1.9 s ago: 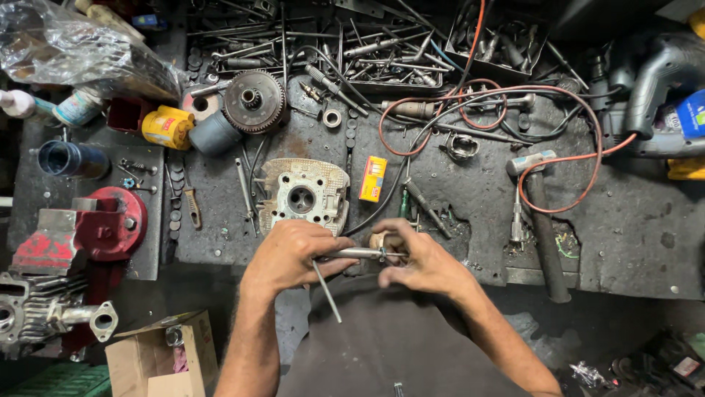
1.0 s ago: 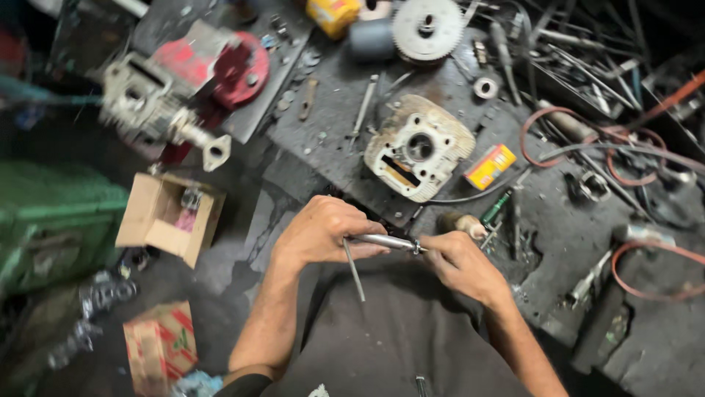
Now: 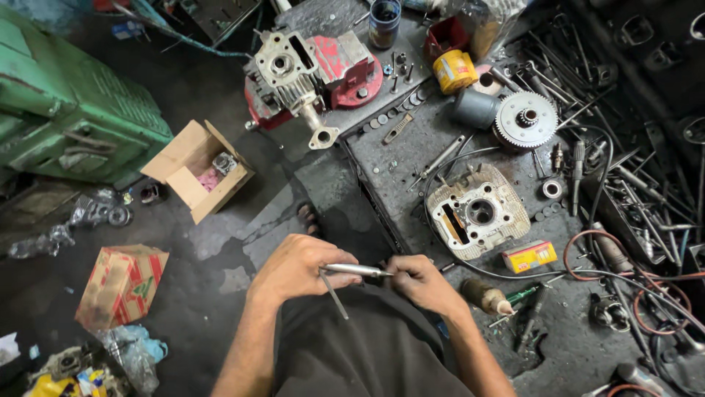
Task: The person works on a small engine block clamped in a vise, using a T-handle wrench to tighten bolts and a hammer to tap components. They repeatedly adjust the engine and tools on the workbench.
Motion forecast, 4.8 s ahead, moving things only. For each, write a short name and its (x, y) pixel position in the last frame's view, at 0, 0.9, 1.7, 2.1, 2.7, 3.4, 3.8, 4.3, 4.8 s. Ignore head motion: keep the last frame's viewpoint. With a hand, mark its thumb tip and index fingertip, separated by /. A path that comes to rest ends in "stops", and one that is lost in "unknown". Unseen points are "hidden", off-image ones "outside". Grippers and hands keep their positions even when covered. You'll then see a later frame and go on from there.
steel T-handle wrench: (350, 269) (230, 195) (227, 179) (238, 180) (224, 181) (220, 181) (227, 181) (219, 184) (237, 155)
left hand: (353, 282)/(353, 265) (223, 201)/(226, 186) (236, 188)/(243, 183) (239, 188)/(245, 180) (230, 190)/(235, 178) (227, 186)/(228, 175) (235, 187)/(236, 176) (230, 192)/(231, 181) (237, 201)/(233, 144)
right hand: (398, 273)/(396, 284) (295, 199)/(293, 186) (265, 187)/(262, 168) (288, 158)/(286, 160) (270, 151)/(261, 158) (269, 152)/(262, 163) (277, 150)/(260, 168) (277, 156)/(272, 168) (210, 192)/(237, 155)

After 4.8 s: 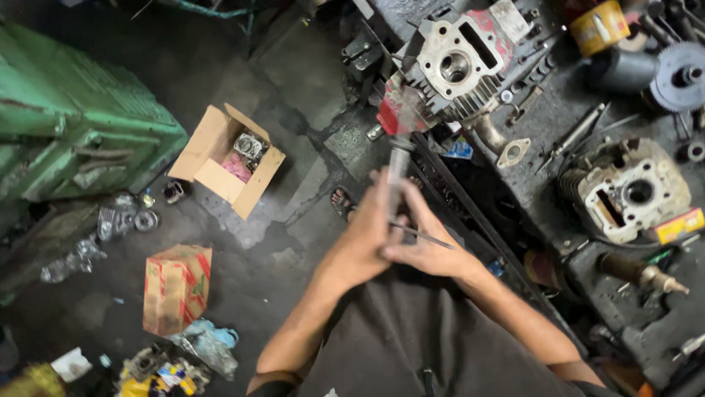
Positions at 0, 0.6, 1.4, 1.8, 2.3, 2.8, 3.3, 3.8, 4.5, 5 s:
steel T-handle wrench: (395, 182) (517, 124) (474, 91) (464, 90) (474, 95) (502, 131) (487, 91) (478, 79) (509, 128) (481, 99)
left hand: (398, 232)/(392, 170) (348, 179)/(351, 176) (417, 185)/(417, 180) (425, 191)/(424, 184) (381, 108)/(372, 94) (414, 88)/(408, 67) (401, 72)/(390, 53) (450, 138)/(438, 147) (615, 60)/(619, 19) (506, 145)/(477, 147)
right hand: (385, 235)/(391, 180) (505, 134)/(506, 98) (493, 84)/(477, 74) (479, 69)/(464, 51) (495, 86)/(477, 60) (505, 141)/(509, 112) (509, 80)/(479, 76) (504, 104)/(471, 60) (522, 98)/(477, 100) (556, 107)/(526, 36)

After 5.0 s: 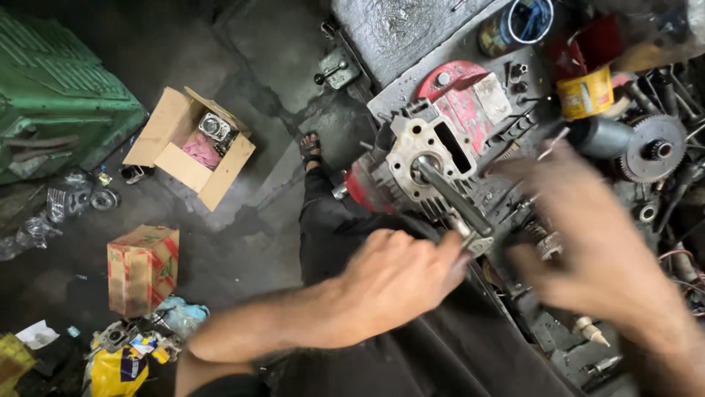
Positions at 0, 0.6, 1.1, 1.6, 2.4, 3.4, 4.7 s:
steel T-handle wrench: (454, 201) (450, 214) (465, 221) (443, 211) (475, 225) (480, 251) (484, 234)
left hand: (471, 265)/(444, 249) (453, 292)/(454, 264) (605, 159)/(553, 132) (423, 290)/(423, 266) (516, 225)/(421, 198) (612, 244)/(597, 234) unknown
right hand: (524, 250)/(505, 176) (478, 255)/(479, 216) (570, 212)/(565, 164) (457, 246)/(450, 166) (581, 223)/(580, 184) (464, 216)/(437, 219) (511, 229)/(466, 208)

